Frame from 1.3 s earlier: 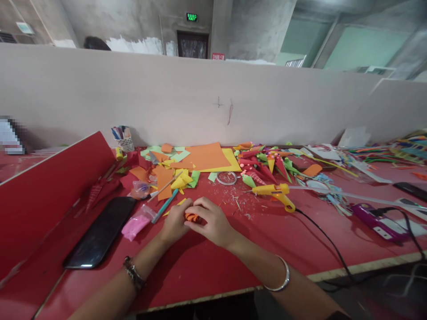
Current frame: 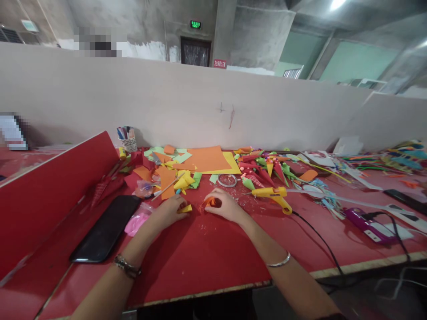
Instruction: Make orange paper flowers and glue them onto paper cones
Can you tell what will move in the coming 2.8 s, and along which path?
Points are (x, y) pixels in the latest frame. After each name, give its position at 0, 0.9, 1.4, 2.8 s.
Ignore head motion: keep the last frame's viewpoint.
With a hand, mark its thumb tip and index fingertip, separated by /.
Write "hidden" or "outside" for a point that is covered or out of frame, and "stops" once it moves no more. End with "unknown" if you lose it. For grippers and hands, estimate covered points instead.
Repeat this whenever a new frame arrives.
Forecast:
yellow hot glue gun: (273, 195) (273, 195) (269, 188) (221, 200)
left hand: (188, 213)/(188, 210) (193, 204)/(189, 208) (189, 202)/(187, 206) (188, 206)/(189, 209)

